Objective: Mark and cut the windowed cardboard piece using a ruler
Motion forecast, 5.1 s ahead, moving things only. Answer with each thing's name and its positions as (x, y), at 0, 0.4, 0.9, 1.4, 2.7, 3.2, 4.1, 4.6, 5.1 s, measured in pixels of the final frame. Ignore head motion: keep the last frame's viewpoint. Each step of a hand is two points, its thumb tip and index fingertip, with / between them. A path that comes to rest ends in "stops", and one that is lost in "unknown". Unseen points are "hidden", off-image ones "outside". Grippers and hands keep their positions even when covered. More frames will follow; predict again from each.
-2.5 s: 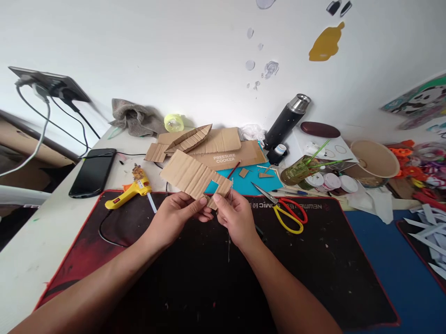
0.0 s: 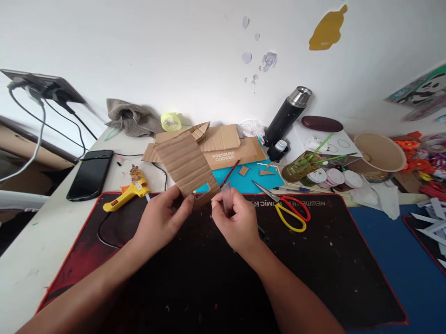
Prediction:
cardboard piece with window: (187, 168) (167, 161) (196, 172) (198, 176) (202, 176) (199, 177) (206, 181) stops
metal ruler: (227, 201) (208, 210) (232, 236) (231, 236) (230, 234) (228, 235) (230, 236) stops
left hand: (194, 196)/(185, 208) (176, 179)/(176, 192) (198, 197)/(197, 203) (193, 198)/(200, 202) (195, 195)/(191, 207) (192, 195)/(194, 206) (190, 197)/(197, 206) (191, 193)/(200, 204) (189, 192)/(199, 202)
right hand: (214, 202)/(216, 207) (197, 215)/(206, 224) (215, 191)/(219, 203) (213, 192)/(218, 205) (213, 192)/(218, 205) (212, 192)/(216, 204) (221, 190)/(210, 203) (215, 191)/(210, 201) (216, 192)/(209, 203)

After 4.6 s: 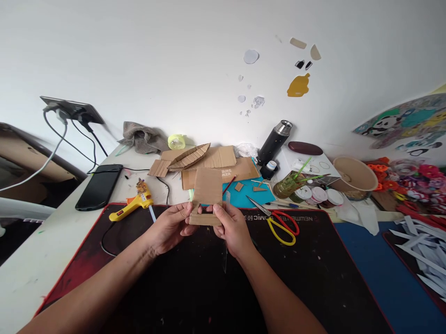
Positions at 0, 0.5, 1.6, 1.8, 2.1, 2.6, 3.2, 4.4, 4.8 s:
metal ruler: (225, 244) (226, 243) (222, 246) (221, 244) (221, 244) (221, 244) (221, 242) (223, 232) (223, 232)
right hand: (214, 202)/(208, 212) (215, 202)/(208, 213) (228, 200)/(211, 211) (228, 198)/(210, 210) (228, 200)/(211, 212) (228, 199)/(211, 212) (227, 199)/(210, 210) (222, 197)/(211, 208) (219, 199)/(214, 209)

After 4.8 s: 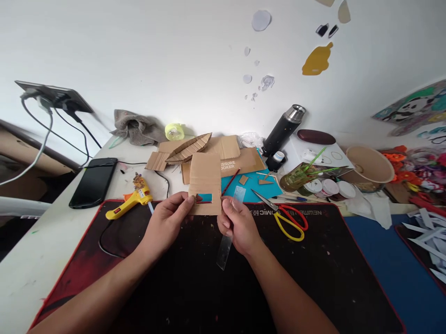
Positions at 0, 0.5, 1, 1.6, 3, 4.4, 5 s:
cardboard piece with window: (206, 183) (206, 184) (201, 187) (190, 194) (201, 200) (191, 194) (194, 189)
left hand: (198, 197)/(196, 206) (203, 200)/(194, 212) (199, 198)/(192, 206) (186, 187)/(186, 187) (187, 190)/(191, 187) (206, 207)/(205, 209) (210, 215)/(209, 217)
right hand: (224, 196)/(218, 206) (215, 200)/(219, 210) (215, 202)/(219, 212) (215, 207)/(219, 215) (220, 204)/(220, 211) (220, 200)/(217, 209) (212, 207)/(213, 208)

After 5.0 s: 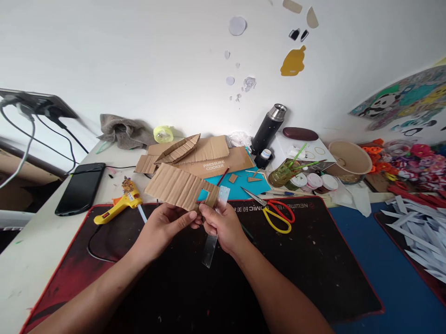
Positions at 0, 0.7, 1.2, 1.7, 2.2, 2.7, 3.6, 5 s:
cardboard piece with window: (181, 188) (179, 186) (164, 176) (174, 176) (175, 174) (179, 175) stops
left hand: (197, 212)/(197, 215) (196, 207)/(193, 210) (177, 192)/(176, 192) (190, 201)/(185, 198) (190, 205)/(186, 203) (191, 205)/(186, 208) (195, 205)/(192, 203) (196, 203)/(193, 199)
right hand: (199, 205)/(201, 207) (195, 205)/(201, 212) (201, 201)/(197, 207) (196, 209)/(189, 200) (193, 212)/(186, 203) (193, 212)/(186, 205) (198, 208)/(190, 201) (198, 209)/(191, 198)

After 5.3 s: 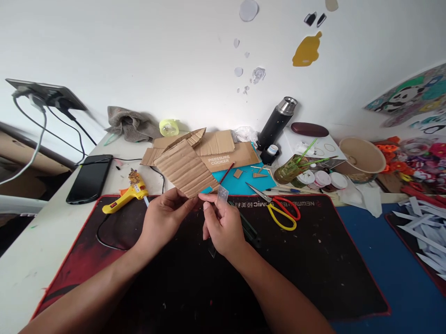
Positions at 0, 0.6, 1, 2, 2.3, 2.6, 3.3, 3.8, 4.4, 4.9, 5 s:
right hand: (204, 202)/(195, 194) (204, 202)/(197, 189) (202, 204)/(194, 193) (198, 205)/(193, 192) stops

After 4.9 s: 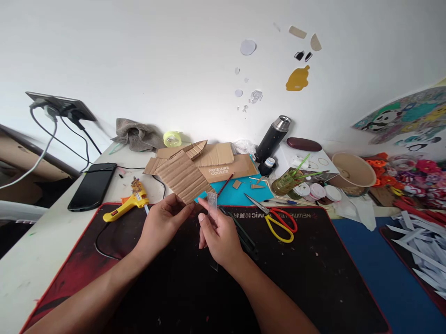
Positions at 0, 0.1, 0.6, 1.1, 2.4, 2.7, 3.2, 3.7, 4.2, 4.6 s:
cardboard piece with window: (184, 178) (184, 178) (186, 179) (188, 180) (191, 183) (189, 182) (176, 179) (190, 193) (201, 214) (201, 220)
metal ruler: (213, 223) (213, 223) (212, 223) (211, 223) (211, 224) (211, 223) (222, 227) (227, 223) (238, 215) (234, 217)
left hand: (197, 204)/(191, 206) (198, 204)/(192, 206) (198, 205)/(193, 207) (201, 205)/(194, 208) (201, 207)/(194, 211) (201, 206)/(194, 207) (188, 196)/(185, 198) (180, 189)/(192, 190) (186, 204)/(187, 201) (202, 221)/(207, 226)
right hand: (199, 214)/(195, 198) (198, 214)/(195, 198) (198, 215)/(193, 200) (197, 216)/(194, 200) (197, 215)/(193, 202) (197, 214)/(194, 200) (214, 198)/(208, 194) (213, 200)/(216, 212) (229, 191)/(231, 205) (229, 191)/(226, 207)

